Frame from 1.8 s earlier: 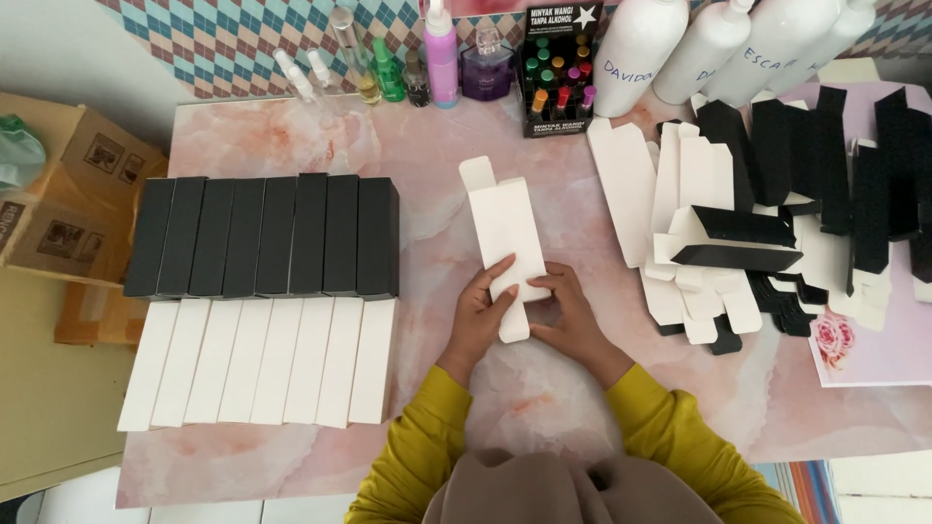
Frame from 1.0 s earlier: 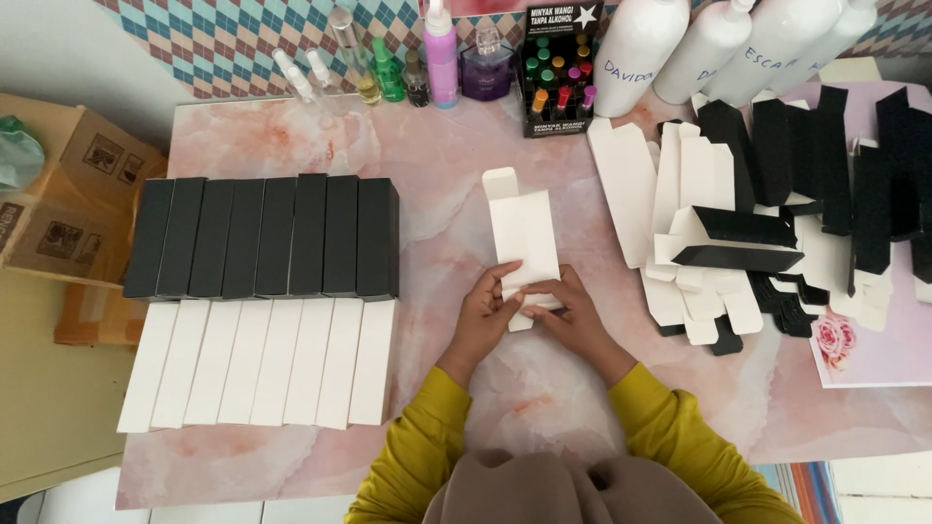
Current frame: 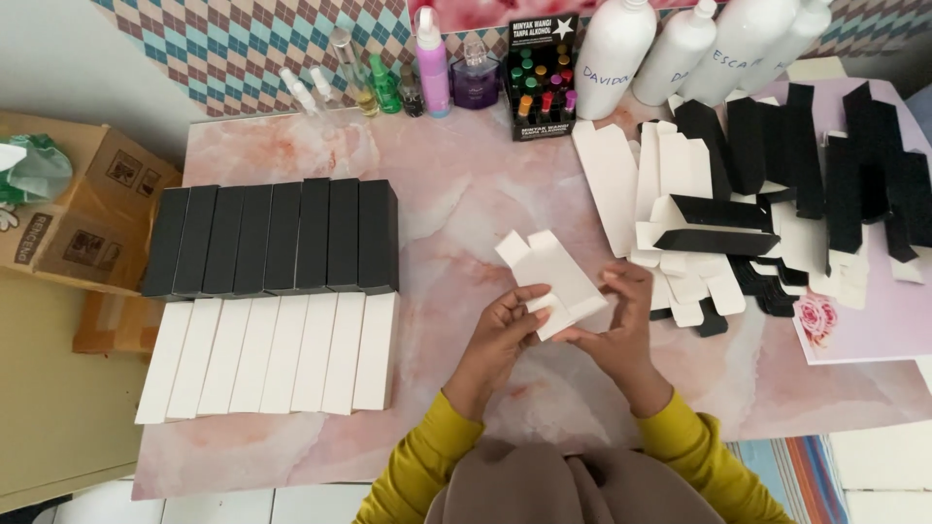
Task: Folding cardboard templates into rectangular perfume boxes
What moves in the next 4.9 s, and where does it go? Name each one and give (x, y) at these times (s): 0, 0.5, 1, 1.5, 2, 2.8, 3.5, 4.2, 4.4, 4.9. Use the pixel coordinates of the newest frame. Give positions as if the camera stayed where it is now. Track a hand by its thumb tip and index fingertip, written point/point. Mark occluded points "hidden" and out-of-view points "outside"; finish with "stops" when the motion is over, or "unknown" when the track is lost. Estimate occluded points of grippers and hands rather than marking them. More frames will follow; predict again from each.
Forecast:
white cardboard perfume box: (553, 284) (584, 373) (580, 356) (551, 367) (535, 352) (546, 349) (538, 350) (517, 342) (476, 318) (568, 321)
left hand: (548, 311)/(546, 288) (572, 370)/(581, 349) (548, 373)/(544, 350) (574, 401)/(519, 320) (569, 400)/(498, 309) (553, 385)/(549, 348) (547, 374)/(541, 357) (479, 341)/(470, 328) (409, 325)/(411, 315) (498, 347)/(469, 323)
right hand: (553, 333)/(608, 274) (576, 357)/(586, 349) (575, 379)/(620, 290) (574, 365)/(573, 338) (559, 383)/(568, 344) (563, 382)/(556, 358) (555, 374)/(549, 367) (561, 374)/(579, 339) (563, 377)/(630, 300) (549, 345)/(566, 322)

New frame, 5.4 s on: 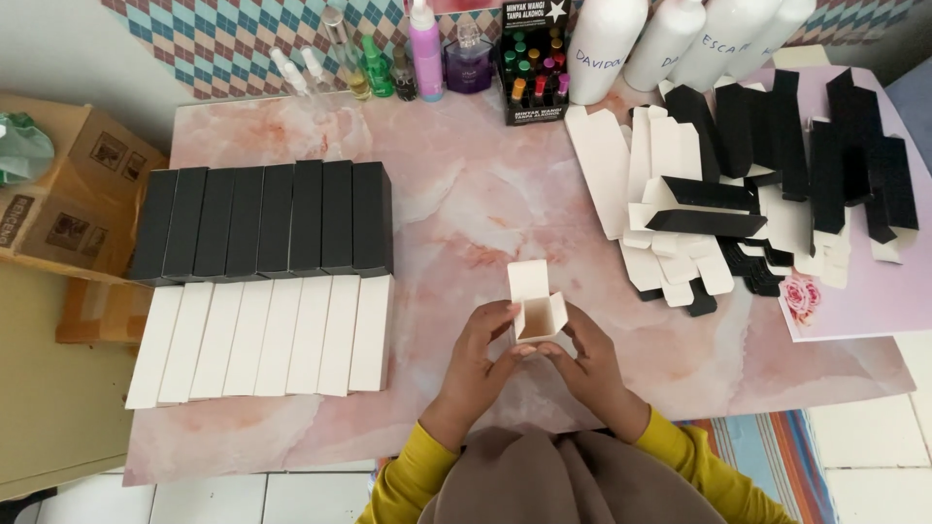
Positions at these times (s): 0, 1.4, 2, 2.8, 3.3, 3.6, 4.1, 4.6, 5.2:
white cardboard perfume box: (536, 311) (541, 327) (539, 319) (523, 307) (522, 311) (518, 305) (518, 312) (514, 308) (524, 314)
left hand: (534, 347)/(517, 306) (537, 352)/(535, 340) (531, 351)/(529, 333) (528, 372)/(504, 313) (522, 374)/(518, 317) (524, 373)/(501, 309) (530, 377)/(500, 315) (521, 375)/(502, 312) (527, 380)/(523, 320)
right hand: (540, 344)/(549, 305) (550, 344)/(550, 338) (548, 342)/(550, 333) (517, 326)/(538, 248) (526, 254)/(543, 247) (531, 258)/(550, 236) (508, 273)/(520, 250) (531, 258)/(551, 232) (510, 271)/(521, 236)

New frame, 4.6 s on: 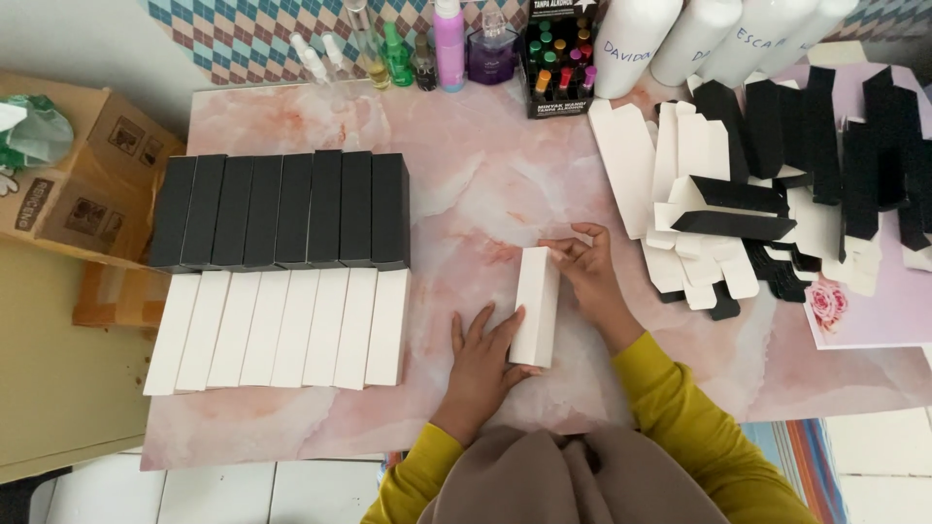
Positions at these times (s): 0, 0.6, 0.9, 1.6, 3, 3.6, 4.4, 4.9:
white cardboard perfume box: (534, 306) (545, 313) (535, 309) (541, 312) (546, 310) (538, 307) (543, 315) (441, 298)
left hand: (541, 374)/(522, 309) (546, 379)/(544, 318) (541, 376)/(533, 316) (548, 381)/(541, 315) (545, 375)/(524, 321) (540, 379)/(535, 317) (537, 383)/(524, 341) (412, 379)/(392, 370)
right hand: (553, 256)/(575, 229) (531, 268)/(543, 232) (548, 244)/(559, 230) (542, 261)/(551, 239) (543, 309)/(557, 252) (567, 259)/(559, 251) (573, 265)/(566, 257) (476, 252)/(473, 244)

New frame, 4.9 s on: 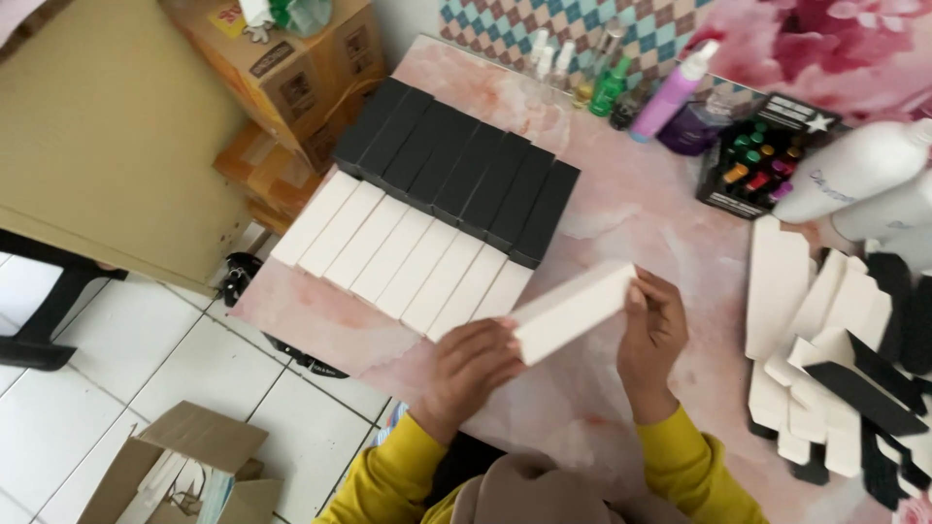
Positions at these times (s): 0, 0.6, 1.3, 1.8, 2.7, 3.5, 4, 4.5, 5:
white cardboard perfume box: (572, 311) (320, 224) (315, 212) (318, 204) stops
flat white cardboard box template: (776, 284) (776, 284) (776, 284) (776, 284) (776, 284) (800, 284) (813, 315) (827, 348) (656, 366)
partly folded black box template: (859, 381) (859, 381) (859, 381) (859, 381) (859, 381) (859, 381) outside (916, 388) (916, 388)
left hand: (531, 367)/(524, 350) (288, 271)/(269, 260) (286, 253)/(268, 244) (339, 267)/(319, 251) (664, 427)/(689, 397) (808, 334)/(812, 309) (825, 370)/(847, 344) (819, 372)/(827, 342) (679, 368)/(643, 318)
right hand: (637, 289)/(636, 281) (366, 213)/(345, 199) (338, 188)/(326, 183) (408, 269)/(391, 251) (635, 413)/(636, 380) (794, 349)/(824, 327) (870, 364)/(880, 338) (858, 404)/(866, 385) (675, 418)/(687, 395)

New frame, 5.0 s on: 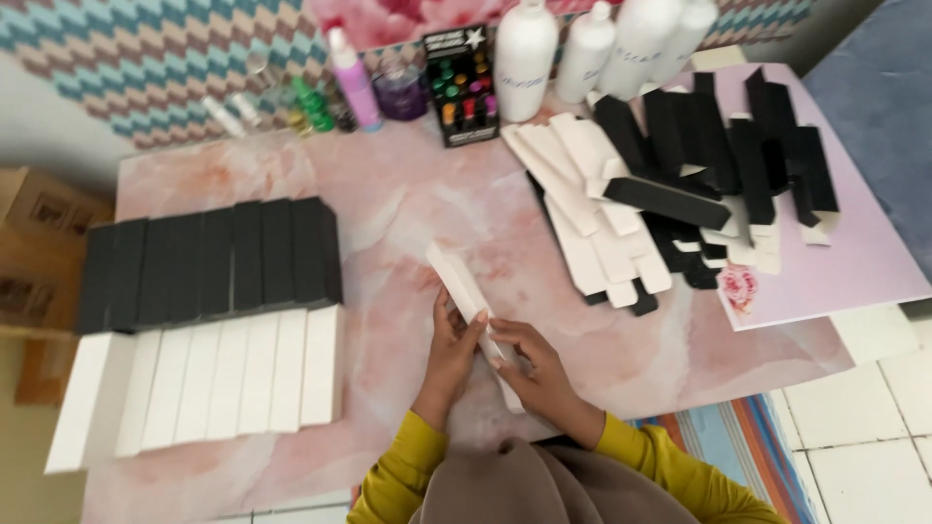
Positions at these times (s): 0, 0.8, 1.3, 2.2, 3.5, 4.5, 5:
flat white cardboard box template: (475, 320) (475, 335) (477, 334) (478, 333) (475, 336) (461, 334) (462, 337)
left hand: (482, 314)/(444, 287) (471, 328)/(456, 294) (473, 325)/(452, 293) (472, 324)/(450, 293) (484, 387)/(446, 315) (469, 361)/(434, 311) (469, 362)/(451, 319)
right hand: (493, 360)/(491, 335) (486, 338)/(475, 317) (487, 329)/(491, 290) (491, 314)/(504, 293) (463, 321)/(479, 290) (470, 340)/(465, 316) (467, 344)/(461, 324)

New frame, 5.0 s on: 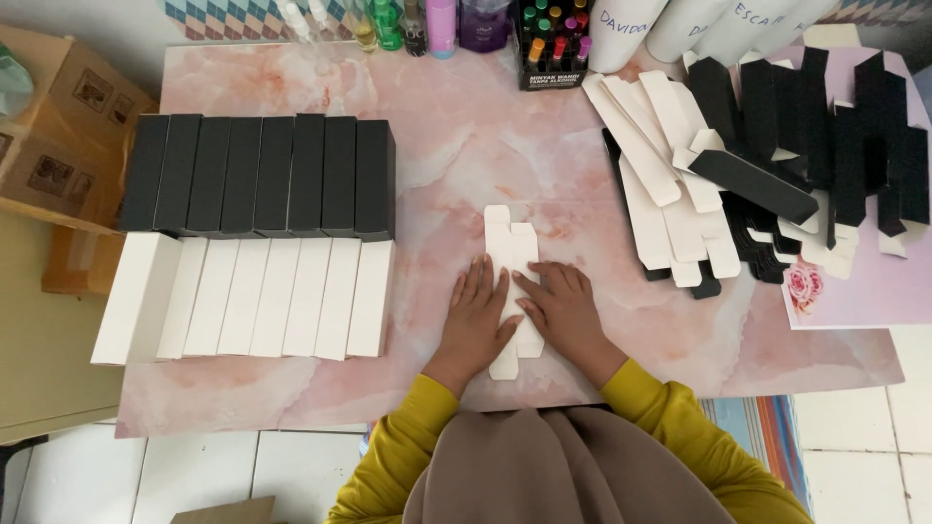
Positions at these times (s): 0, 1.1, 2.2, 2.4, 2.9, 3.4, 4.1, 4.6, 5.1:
flat white cardboard box template: (511, 291) (512, 289) (511, 283) (511, 286) (509, 281) (518, 299) (525, 266) (528, 217) (521, 219)
left hand: (520, 317)/(507, 271) (538, 338)/(504, 267) (535, 332)/(504, 266) (534, 324)/(504, 267) (514, 312)/(482, 259) (528, 316)/(509, 272) (522, 230)/(513, 204) (521, 181)/(491, 142) (513, 183)/(492, 141)
right hand: (520, 299)/(516, 278) (537, 303)/(554, 272) (546, 324)/(558, 299) (543, 344)/(553, 306) (521, 334)/(534, 276) (550, 308)/(560, 273) (541, 225)/(541, 217) (541, 173)/(534, 166) (530, 179)/(541, 143)

